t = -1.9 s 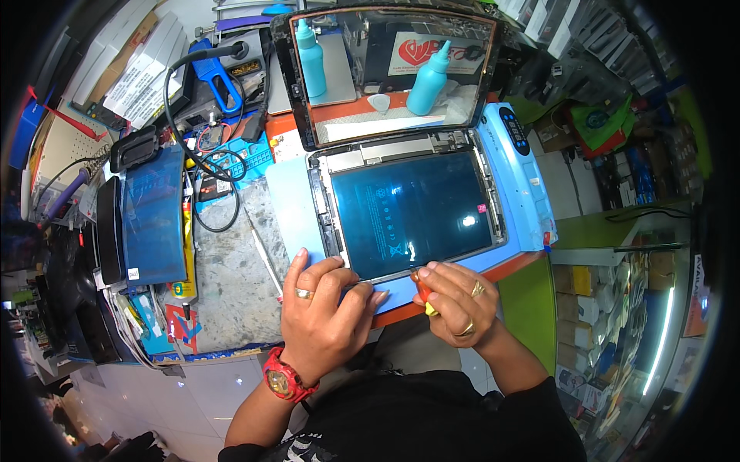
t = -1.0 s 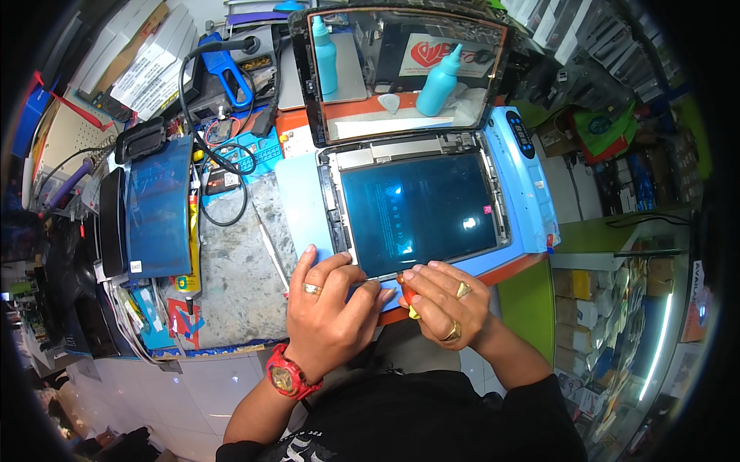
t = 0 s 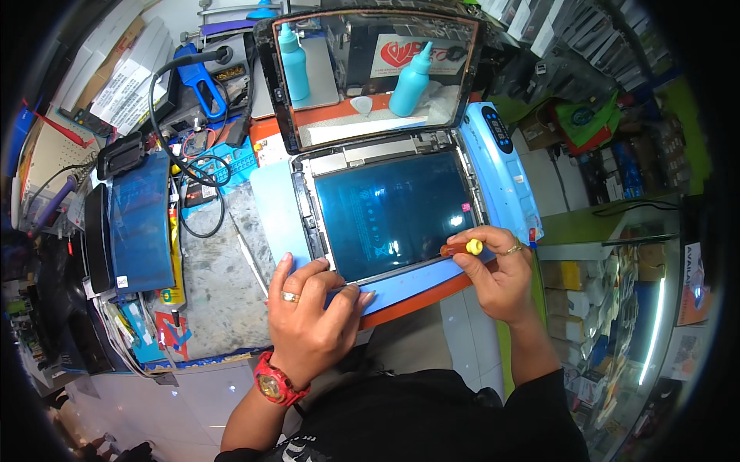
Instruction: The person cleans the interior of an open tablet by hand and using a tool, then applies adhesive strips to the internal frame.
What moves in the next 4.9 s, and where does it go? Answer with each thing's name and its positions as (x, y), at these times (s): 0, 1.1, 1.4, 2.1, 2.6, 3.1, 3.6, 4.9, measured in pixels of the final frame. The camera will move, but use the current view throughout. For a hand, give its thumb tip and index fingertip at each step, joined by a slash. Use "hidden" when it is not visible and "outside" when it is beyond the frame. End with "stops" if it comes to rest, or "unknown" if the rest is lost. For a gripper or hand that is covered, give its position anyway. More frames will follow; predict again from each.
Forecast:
orange screwdriver with yellow cap: (458, 248) (443, 284) (473, 243) (461, 270) (469, 267) (495, 237) (486, 211) (376, 169)
right hand: (453, 256)/(461, 237) (436, 279)/(450, 281) (468, 252)/(478, 231) (452, 268)/(468, 272) (462, 271)/(485, 266) (491, 235)/(503, 218) (481, 218)/(488, 193) (394, 191)/(387, 176)

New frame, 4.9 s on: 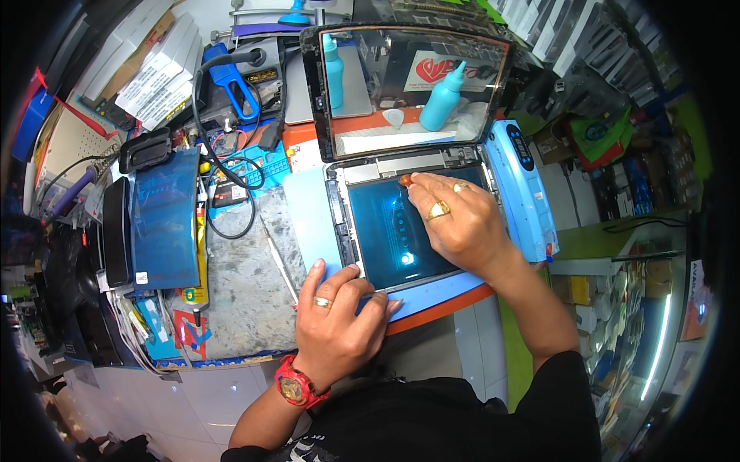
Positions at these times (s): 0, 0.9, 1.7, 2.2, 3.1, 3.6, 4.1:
left hand: (391, 303)/(378, 300) (391, 302)/(378, 299) (391, 306)/(378, 302) (393, 305)/(378, 300) (393, 304)/(380, 300) (393, 305)/(379, 301) (392, 307)/(382, 283)
right hand: (423, 203)/(417, 188) (420, 216)/(415, 193) (425, 186)/(413, 175) (417, 218)/(413, 194) (431, 195)/(413, 180) (426, 200)/(413, 183) (438, 202)/(419, 177)

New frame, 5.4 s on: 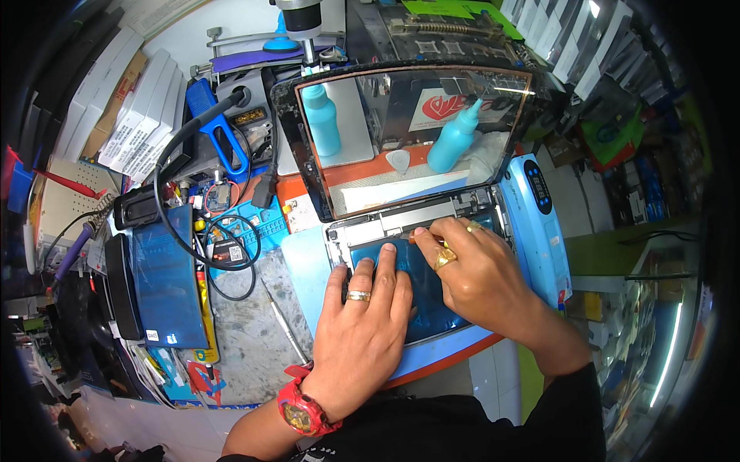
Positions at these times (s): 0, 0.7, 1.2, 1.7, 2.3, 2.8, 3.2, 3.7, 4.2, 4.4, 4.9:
orange screwdriver with yellow cap: (413, 237) (412, 239) (418, 234) (416, 237) (415, 239) (415, 239) (417, 234) (415, 239) (415, 239) (416, 238) (397, 241)
right hand: (435, 260)/(423, 233) (436, 262)/(424, 235) (442, 255)/(429, 225) (434, 266)/(427, 235) (433, 266)/(427, 237) (434, 266)/(427, 237) (440, 258)/(427, 228) (435, 264)/(428, 235) (435, 266)/(428, 237) (439, 265)/(429, 236) (419, 271)/(408, 237)

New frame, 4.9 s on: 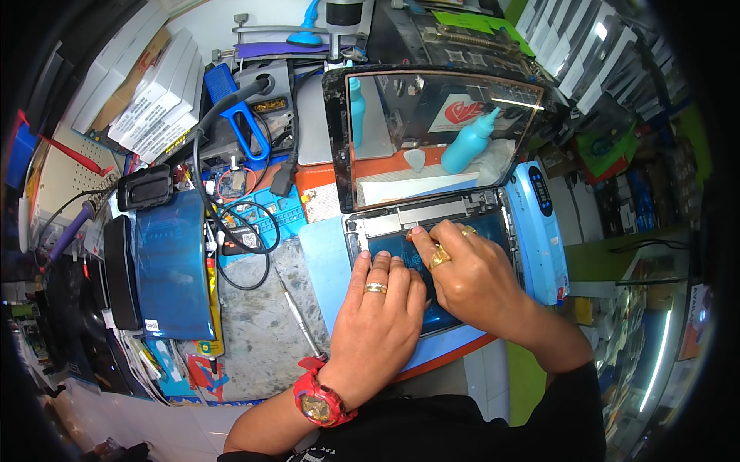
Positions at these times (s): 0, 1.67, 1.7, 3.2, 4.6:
left hand: (420, 304)/(410, 267) (390, 293)/(393, 264) (390, 292)/(394, 263) (397, 294)/(397, 264) (400, 295)/(397, 266)
right hand: (430, 265)/(421, 231) (439, 246)/(431, 228) (438, 246)/(430, 228) (434, 244)/(418, 228) (425, 250)/(420, 229)

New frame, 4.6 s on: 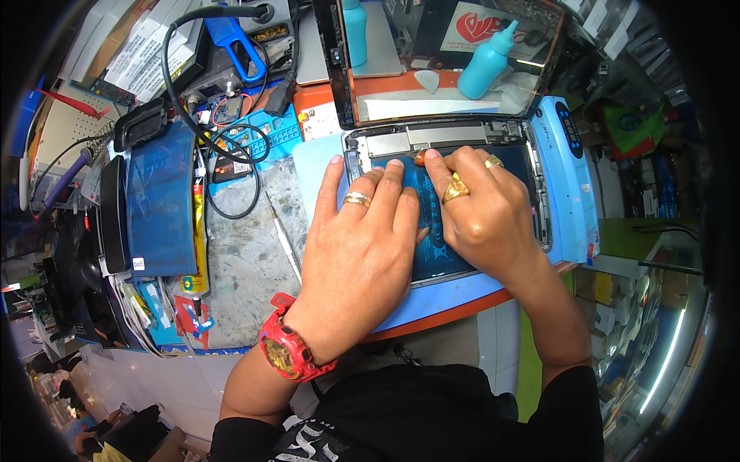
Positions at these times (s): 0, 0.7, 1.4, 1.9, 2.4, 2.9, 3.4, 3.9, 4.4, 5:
orange screwdriver with yellow cap: (421, 159) (425, 159) (428, 152) (427, 150) (423, 150) (430, 150) (427, 148) (427, 147) (434, 142) (445, 148)
left hand: (410, 233)/(407, 195) (410, 232)/(409, 195) (409, 231)/(407, 197) (409, 228)/(410, 197) (391, 152)/(383, 150) (380, 151)/(370, 149) (387, 150)/(375, 147) (384, 152)/(378, 151) (384, 154)/(379, 150) (380, 147)/(378, 146)
right hand: (440, 181)/(434, 155) (445, 182)/(436, 156) (443, 165)/(435, 147) (440, 160)/(434, 141) (436, 158)/(434, 141) (445, 163)/(437, 150) (440, 158)/(437, 143) (437, 152)/(434, 136) (441, 149)/(441, 132) (448, 156)/(447, 137)

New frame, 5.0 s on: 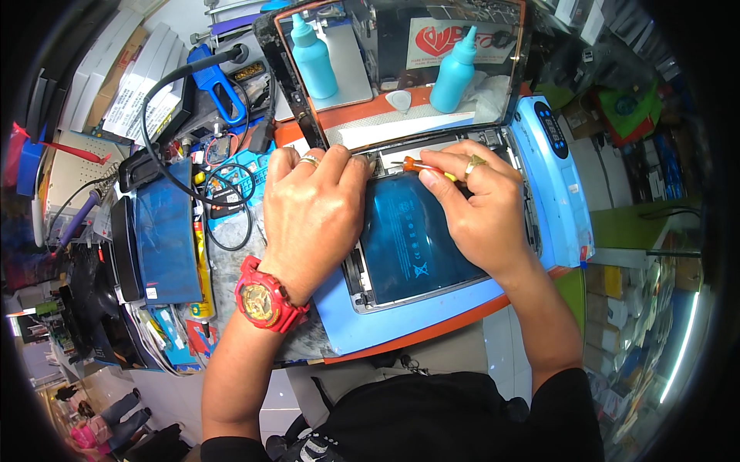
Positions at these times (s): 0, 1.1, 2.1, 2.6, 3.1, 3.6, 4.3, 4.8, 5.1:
orange screwdriver with yellow cap: (421, 167) (411, 170) (428, 161) (417, 171) (414, 177) (598, 192) (562, 312) stops
turquoise squeeze bottle: (313, 61) (313, 61) (313, 61) (313, 61) (313, 61) (313, 61) (313, 61) (314, 64) (254, 61)
left hand: (358, 173)/(356, 172) (361, 171)/(355, 175) (347, 204)/(374, 171) (340, 219)/(363, 199) (350, 220)/(367, 202) (311, 191)/(317, 180) (279, 83)/(286, 36) (319, 71)/(311, 47) (282, 67)/(256, 55)
right hand: (424, 175)/(421, 156) (425, 179)/(417, 163) (433, 167)/(429, 150) (425, 180)/(421, 164) (430, 187)/(421, 170) (576, 183)/(577, 178) (539, 307)/(548, 303) (539, 307)/(548, 301) (534, 303)/(538, 303)

